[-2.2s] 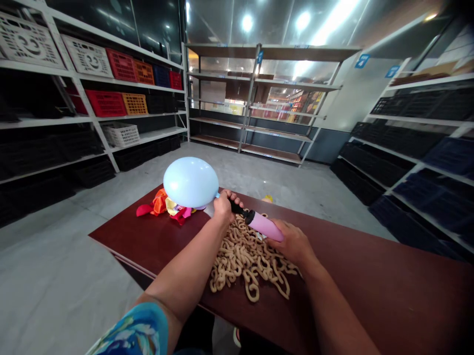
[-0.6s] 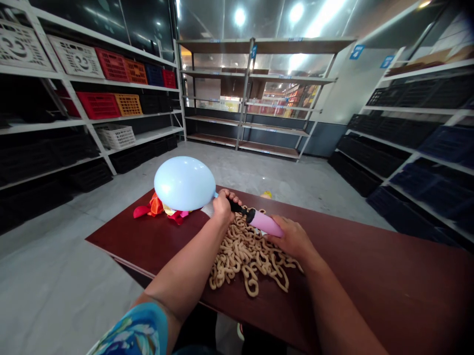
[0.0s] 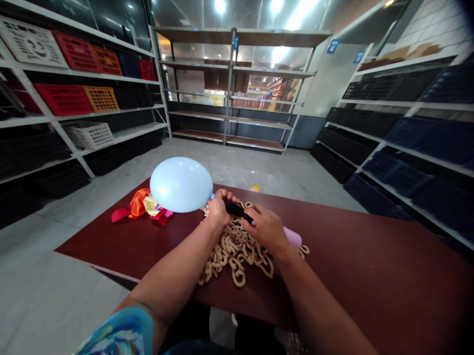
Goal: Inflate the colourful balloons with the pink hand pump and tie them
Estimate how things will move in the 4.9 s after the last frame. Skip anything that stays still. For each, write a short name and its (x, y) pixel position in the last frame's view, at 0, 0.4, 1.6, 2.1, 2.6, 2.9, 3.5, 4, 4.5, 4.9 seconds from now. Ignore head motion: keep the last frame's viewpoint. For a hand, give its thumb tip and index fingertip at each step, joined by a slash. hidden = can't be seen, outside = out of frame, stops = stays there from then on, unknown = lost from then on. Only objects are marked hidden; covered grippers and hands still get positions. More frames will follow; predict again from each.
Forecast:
light blue balloon: (181, 184) (176, 175) (227, 167) (296, 202) (312, 192) (321, 191) (240, 148) (227, 155) (247, 175) (239, 169)
pink hand pump: (268, 226) (299, 230) (301, 233) (298, 240) stops
left hand: (226, 193)/(222, 196) (220, 192)/(217, 193) (238, 204)/(237, 210) (257, 233)/(255, 234) (264, 224)/(263, 230) (262, 211)/(262, 223) (230, 185)/(229, 190) (230, 186)/(231, 191) (238, 190)/(239, 196) (237, 189)/(238, 195)
right hand: (245, 220)/(245, 213) (271, 213)/(275, 210) (267, 214)/(278, 204) unknown

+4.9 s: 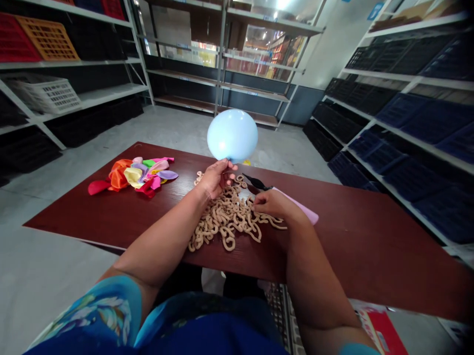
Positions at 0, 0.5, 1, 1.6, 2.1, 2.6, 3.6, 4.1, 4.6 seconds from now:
light blue balloon: (232, 136) (242, 146) (239, 145) (253, 151) (265, 148) (238, 124) (236, 130) (249, 131) (232, 139)
tangled beige rope: (228, 214) (229, 214) (227, 215) (229, 215) (226, 215) (202, 218) (215, 220) (220, 217) (221, 214)
left hand: (229, 160)/(230, 166) (228, 161)/(231, 166) (237, 166)/(238, 173) (246, 173)/(247, 180) (242, 170)/(244, 179) (236, 162)/(238, 172) (233, 167)/(227, 170) (228, 165)/(224, 170) (226, 164)/(228, 172)
right hand: (253, 206)/(256, 209) (255, 200)/(255, 205) (263, 185)/(261, 191) (258, 187)/(255, 192) (258, 182)/(258, 185) (238, 140)/(231, 132) (227, 179)/(224, 171) (237, 172)/(236, 178) (235, 175)/(232, 173)

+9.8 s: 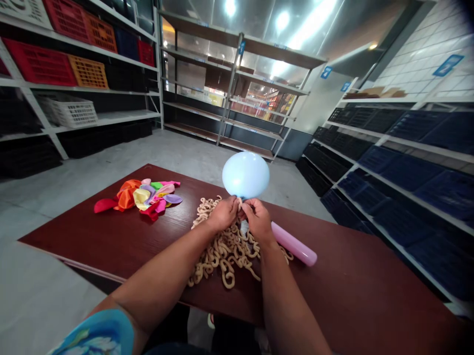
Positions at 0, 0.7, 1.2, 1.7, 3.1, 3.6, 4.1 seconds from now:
light blue balloon: (245, 175) (248, 178) (253, 174) (246, 176) (222, 172) hidden hidden
orange balloon: (127, 194) (127, 194) (127, 194) (127, 194) (127, 194) (124, 195) (196, 182)
left hand: (240, 200)/(239, 208) (241, 200)/(239, 207) (250, 211)/(244, 220) (250, 212)/(242, 221) (239, 218)/(238, 214) unknown
right hand: (245, 204)/(244, 206) (246, 206)/(244, 206) (257, 204)/(256, 200) (252, 204)/(252, 200) (211, 182)/(216, 180) (131, 212)/(115, 212) (200, 175)/(200, 170)

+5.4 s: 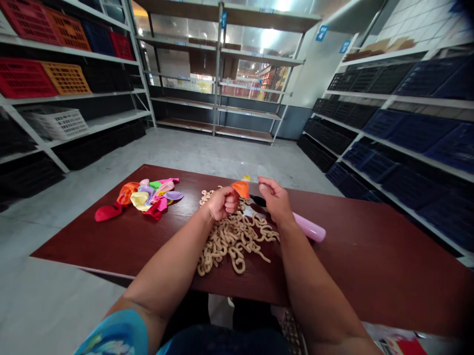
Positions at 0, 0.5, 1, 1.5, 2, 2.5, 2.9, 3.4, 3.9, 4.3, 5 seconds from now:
pink hand pump: (298, 223) (286, 214) (253, 207) (251, 208) (245, 209) (242, 207) (233, 202) (242, 203) (237, 200) (244, 202) (249, 202)
orange balloon: (240, 189) (202, 186) (200, 187) (201, 189) (193, 198) (195, 195) (189, 192) (167, 178) (163, 170) (164, 175) (160, 178)
left hand: (235, 190)/(232, 196) (199, 175)/(199, 170) (196, 175)/(196, 174) (199, 175)/(198, 176) (199, 174)/(204, 180) (212, 176)/(219, 177) (193, 173)/(202, 176) (197, 172)/(198, 169) (197, 174)/(195, 171) (199, 175)/(196, 174) (194, 174)/(190, 171)
right hand: (261, 188)/(259, 181) (271, 216)/(272, 206) (242, 213)/(239, 196) (241, 213)/(239, 197) (235, 213)/(236, 198) (232, 211)/(234, 193) (240, 211)/(243, 198) (249, 210)/(255, 203) (247, 210)/(251, 202) (251, 209)/(256, 202) (258, 210)/(261, 204)

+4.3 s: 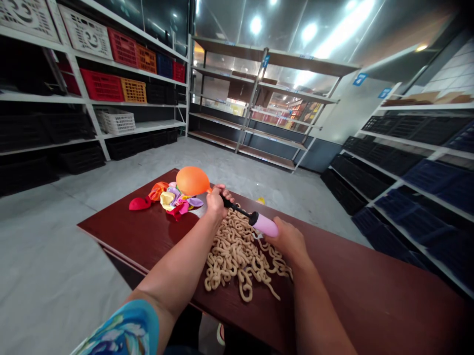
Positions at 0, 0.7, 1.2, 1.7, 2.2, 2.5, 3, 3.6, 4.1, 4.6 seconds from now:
pink hand pump: (264, 225) (268, 226) (254, 222) (266, 225) (258, 220) (270, 223) (253, 221) (262, 223) (262, 222) (256, 221)
left hand: (225, 189)/(222, 187) (220, 187)/(218, 183) (233, 193)/(232, 189) (225, 187)/(223, 185) (227, 189)/(225, 187) (221, 187)/(218, 187) (231, 191)/(228, 192) (227, 190)/(223, 190) (225, 189)/(222, 189) (230, 192)/(227, 193)
right hand: (267, 234)/(274, 228) (274, 237)/(278, 231) (257, 231)/(262, 222) (270, 235)/(275, 228) (263, 231)/(268, 225) (276, 233)/(281, 226) (256, 230)/(262, 221) (266, 232)/(273, 225) (268, 232)/(272, 224) (260, 231)/(266, 221)

